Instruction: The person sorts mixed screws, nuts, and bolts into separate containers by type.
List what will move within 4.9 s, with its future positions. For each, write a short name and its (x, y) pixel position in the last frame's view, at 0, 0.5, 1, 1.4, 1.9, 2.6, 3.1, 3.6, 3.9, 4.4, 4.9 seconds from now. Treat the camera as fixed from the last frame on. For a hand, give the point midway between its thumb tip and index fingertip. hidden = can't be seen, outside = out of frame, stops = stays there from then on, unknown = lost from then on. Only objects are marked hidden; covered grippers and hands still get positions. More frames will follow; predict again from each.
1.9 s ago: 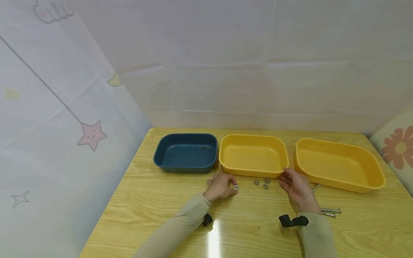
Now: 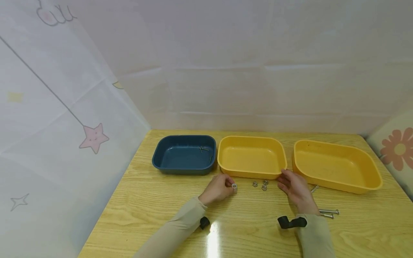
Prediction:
silver hex nut: (234, 186) (233, 180) (232, 174) (231, 170) (232, 167) (232, 165) (256, 167) stops
left hand: (230, 188) (229, 182) (227, 176) (227, 171) (228, 168) (228, 166) (228, 166) (228, 166) (230, 167) (237, 171) (247, 183)

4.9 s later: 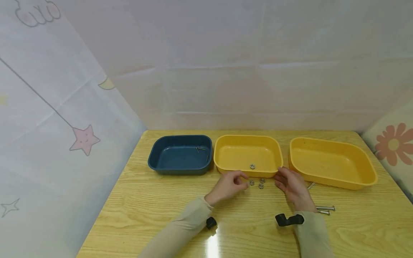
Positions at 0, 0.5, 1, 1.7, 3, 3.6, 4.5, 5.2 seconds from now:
left hand: (243, 182) (245, 185) (247, 184) (247, 185) (246, 191) (245, 191) (245, 191) (243, 188)

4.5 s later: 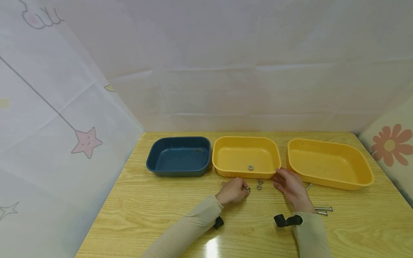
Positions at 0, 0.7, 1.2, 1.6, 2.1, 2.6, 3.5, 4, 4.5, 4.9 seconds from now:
silver hex nut: (248, 189) (247, 186) (245, 182) (243, 179) (241, 174) (235, 169) (232, 166) (232, 166) hidden hidden
left hand: (243, 192) (242, 189) (239, 184) (239, 181) (236, 177) (231, 171) (227, 167) stops

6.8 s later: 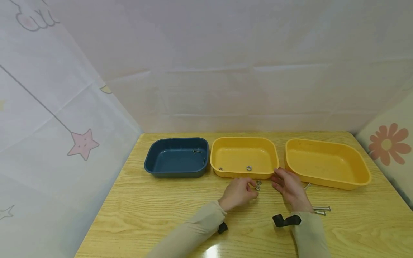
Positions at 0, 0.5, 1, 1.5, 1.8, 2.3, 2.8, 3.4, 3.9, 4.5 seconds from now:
silver hex nut: (257, 188) (257, 188) (257, 190) (259, 199) (259, 200) (258, 200) (258, 201) (257, 200) (258, 198) (254, 187)
left hand: (251, 191) (251, 190) (252, 192) (253, 201) (253, 202) (252, 203) (252, 205) (251, 204) (251, 204) (249, 191)

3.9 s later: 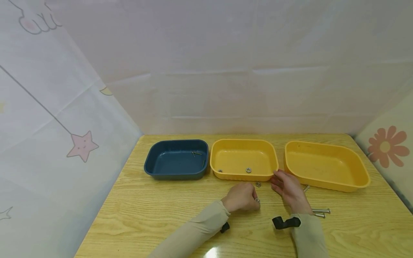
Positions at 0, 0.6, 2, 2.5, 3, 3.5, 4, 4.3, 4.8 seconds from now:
silver hex nut: (257, 200) (253, 189) (236, 173) (233, 170) (232, 167) (233, 166) (232, 166) hidden hidden
left hand: (250, 206) (248, 193) (231, 176) (228, 172) (227, 169) (227, 167) (228, 167) (227, 165) (229, 163)

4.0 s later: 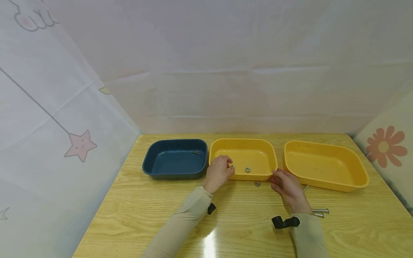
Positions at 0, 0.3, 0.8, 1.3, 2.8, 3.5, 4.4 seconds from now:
silver hex nut: (257, 184) (257, 184) (257, 184) (257, 184) (257, 184) (256, 189) (253, 194)
left hand: (227, 167) (227, 165) (229, 163) (243, 173) (251, 188) (249, 192) (248, 196)

